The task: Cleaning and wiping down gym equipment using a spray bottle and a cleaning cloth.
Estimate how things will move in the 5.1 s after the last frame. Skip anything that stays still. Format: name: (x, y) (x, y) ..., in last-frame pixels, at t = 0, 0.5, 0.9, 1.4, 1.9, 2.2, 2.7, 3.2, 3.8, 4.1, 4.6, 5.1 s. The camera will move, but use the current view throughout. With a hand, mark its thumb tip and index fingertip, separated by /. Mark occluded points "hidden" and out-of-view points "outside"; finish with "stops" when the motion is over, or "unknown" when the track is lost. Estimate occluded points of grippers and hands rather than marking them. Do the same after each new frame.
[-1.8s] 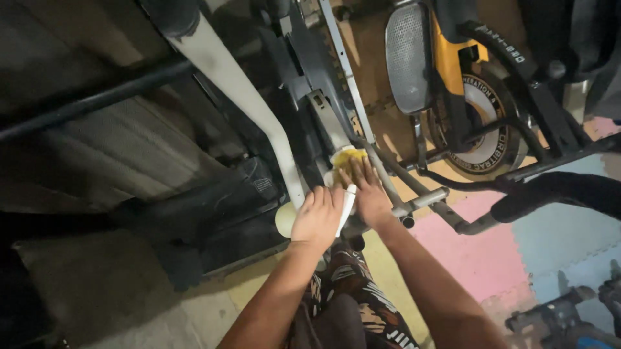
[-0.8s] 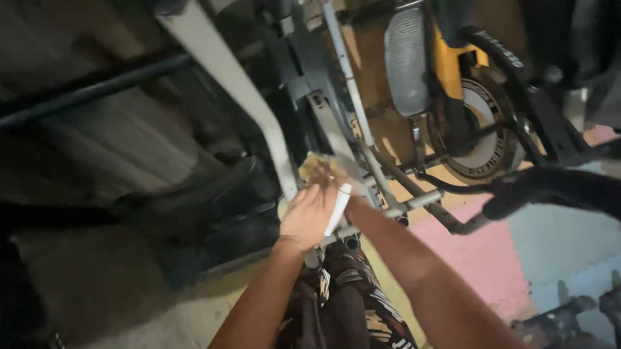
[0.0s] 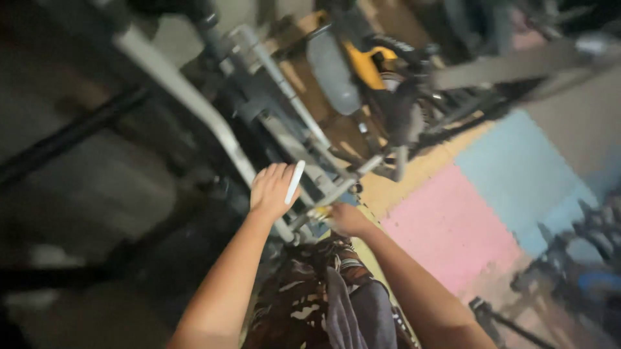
pale yellow spray bottle with white trigger: (289, 188) (349, 220) (390, 220) (420, 140) (506, 1) (502, 15) (462, 78) (508, 39) (471, 22) outside (430, 5) outside
yellow and white cleaning cloth: (322, 213) (368, 202) (405, 202) (503, 49) outside (438, 97) (488, 59) outside hidden outside outside hidden
left hand: (296, 187)/(293, 168) (358, 228)/(368, 214) (396, 225)/(401, 211) (431, 117)/(433, 86) outside outside (567, 17)/outside outside outside outside outside outside
right hand: (329, 219)/(330, 215) (383, 206)/(371, 195) (419, 197)/(406, 196) (546, 41)/(513, 32) outside (431, 111)/(437, 99) (343, 108)/(358, 73) (546, 26)/outside unknown

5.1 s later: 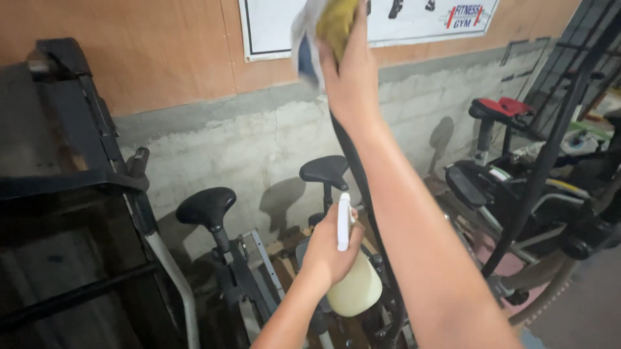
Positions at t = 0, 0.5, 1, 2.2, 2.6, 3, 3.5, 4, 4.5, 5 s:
pale yellow spray bottle with white trigger: (351, 267) (353, 260) (366, 252) (357, 280) (380, 310) (383, 341) (397, 323) outside outside outside
yellow and white cleaning cloth: (323, 34) (372, 181) (399, 304) (382, 339) (409, 326) (396, 336) (384, 345) (406, 346) outside outside
left hand: (359, 227)/(352, 214) (360, 219)/(353, 207) (380, 229)/(375, 205) (362, 265)/(367, 245) (386, 299)/(397, 287) (393, 339)/(406, 331) (397, 325)/(404, 310) outside outside outside
right hand: (324, 42)/outside (368, 199)/(381, 181) (401, 323)/(402, 304) outside/(381, 336) (404, 338)/(397, 328) (390, 334)/(379, 326) (383, 343)/(369, 338) (421, 344)/(395, 334) (384, 347)/(375, 344) (380, 347)/(378, 344)

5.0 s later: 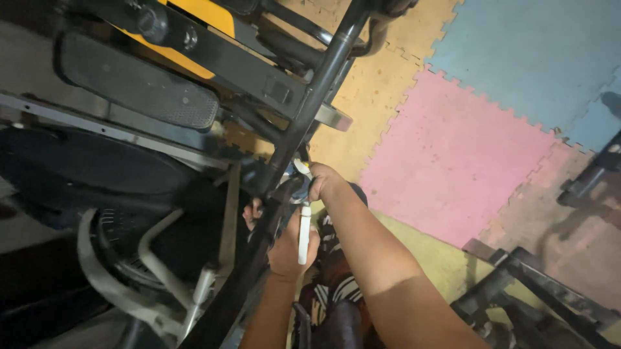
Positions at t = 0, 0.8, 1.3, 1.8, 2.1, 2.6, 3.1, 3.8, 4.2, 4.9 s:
pale yellow spray bottle with white trigger: (305, 236) (311, 250) (290, 215) (291, 238) (273, 258) (263, 279) (219, 285) (251, 221) (268, 220) (245, 221)
yellow and white cleaning cloth: (299, 178) (293, 171) (290, 166) (288, 185) (321, 202) (301, 239) (281, 210) (227, 139) (217, 160) (230, 42)
left hand: (311, 231)/(300, 208) (295, 216)/(285, 205) (293, 208)/(280, 195) (289, 240)/(282, 216) (294, 253)/(291, 232) (279, 279)/(268, 254) (229, 283)/(220, 260) (263, 221)/(242, 192) (275, 223)/(266, 196) (252, 217)/(240, 192)
right hand: (292, 165)/(287, 169) (310, 143)/(301, 153) (297, 151)/(282, 154) (298, 178)/(285, 181) (338, 205)/(324, 200) (320, 228)/(292, 229) (282, 190)/(268, 199) (248, 145)/(218, 134) (238, 158)/(218, 159) (257, 65)/(224, 40)

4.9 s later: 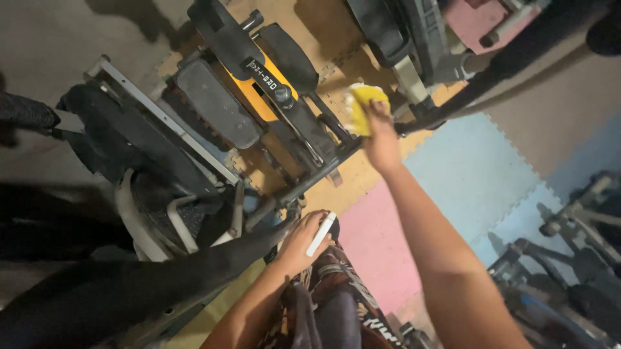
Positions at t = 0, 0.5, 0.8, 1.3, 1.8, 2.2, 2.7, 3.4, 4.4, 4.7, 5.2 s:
pale yellow spray bottle with white trigger: (318, 236) (316, 222) (320, 225) (322, 221) (311, 219) (335, 220) (359, 230) (499, 79) (562, 2) outside outside
yellow and white cleaning cloth: (366, 109) (338, 156) (287, 119) (326, 138) (331, 134) (350, 179) (403, 192) hidden outside hidden hidden
left hand: (328, 236)/(324, 213) (325, 220)/(317, 198) (328, 225)/(321, 201) (329, 221)/(322, 198) (318, 220)/(311, 196) (340, 225)/(340, 209) (362, 235)/(364, 217) (538, 39)/outside outside outside outside
right hand: (370, 132)/(365, 106) (346, 161)/(340, 152) (301, 134)/(290, 107) (341, 142)/(330, 133) (345, 149)/(330, 131) (360, 204)/(355, 204) (394, 222)/(389, 210) unknown

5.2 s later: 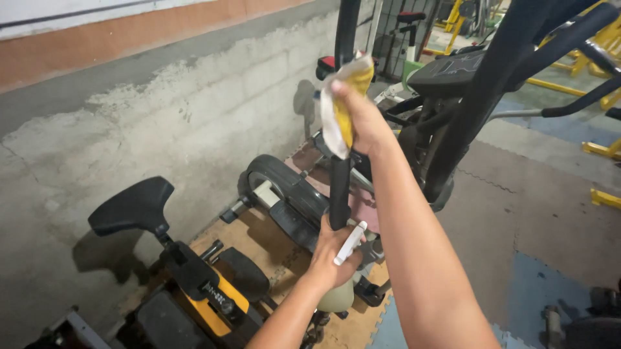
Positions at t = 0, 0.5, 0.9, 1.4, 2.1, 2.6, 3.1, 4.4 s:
pale yellow spray bottle with white trigger: (341, 271) (367, 281) (370, 267) (348, 254) (366, 266) (344, 305) outside outside
yellow and white cleaning cloth: (344, 102) (370, 95) (367, 9) outside (364, 123) (363, 203) (321, 289) (336, 332)
left hand: (351, 251)/(361, 237) (391, 252)/(397, 234) (375, 257)/(383, 245) (351, 235)/(341, 228) (379, 248)/(386, 233) (358, 300)/(365, 282) (301, 347)/(301, 324) outside
right hand: (340, 86)/(324, 100) (372, 117)/(390, 66) (366, 31)/outside outside (351, 142)/(368, 124) (347, 215)/(357, 199) (310, 299)/(311, 289) (331, 313)/(329, 317)

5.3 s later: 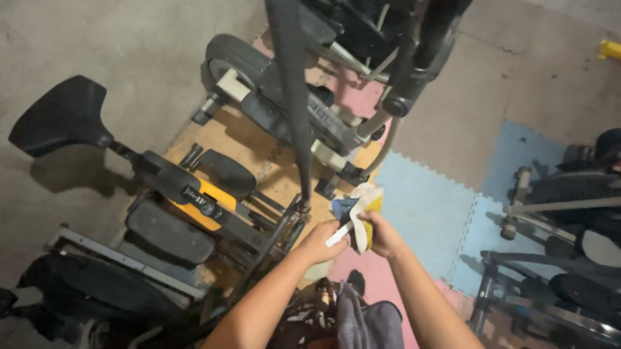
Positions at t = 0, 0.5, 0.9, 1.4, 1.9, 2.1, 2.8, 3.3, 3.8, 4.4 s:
pale yellow spray bottle with white trigger: (328, 250) (359, 223) (320, 190) (332, 110) (334, 105) (349, 110) (315, 72) (314, 90) (293, 104) (314, 130)
yellow and white cleaning cloth: (359, 211) (382, 197) (372, 121) outside outside outside hidden outside (299, 13) (336, 51)
left hand: (346, 240)/(343, 236) (370, 215)/(363, 207) (331, 170)/(329, 149) (354, 88)/(364, 62) (378, 92)/(365, 16) (372, 88)/(385, 51) (325, 56)/(336, 28) (325, 66)/(328, 44) (288, 79)/(273, 54) (314, 111)/(307, 91)
right hand: (363, 215)/(352, 219) (386, 184)/(372, 183) (370, 117)/(359, 114) outside (316, 0)/outside outside unknown

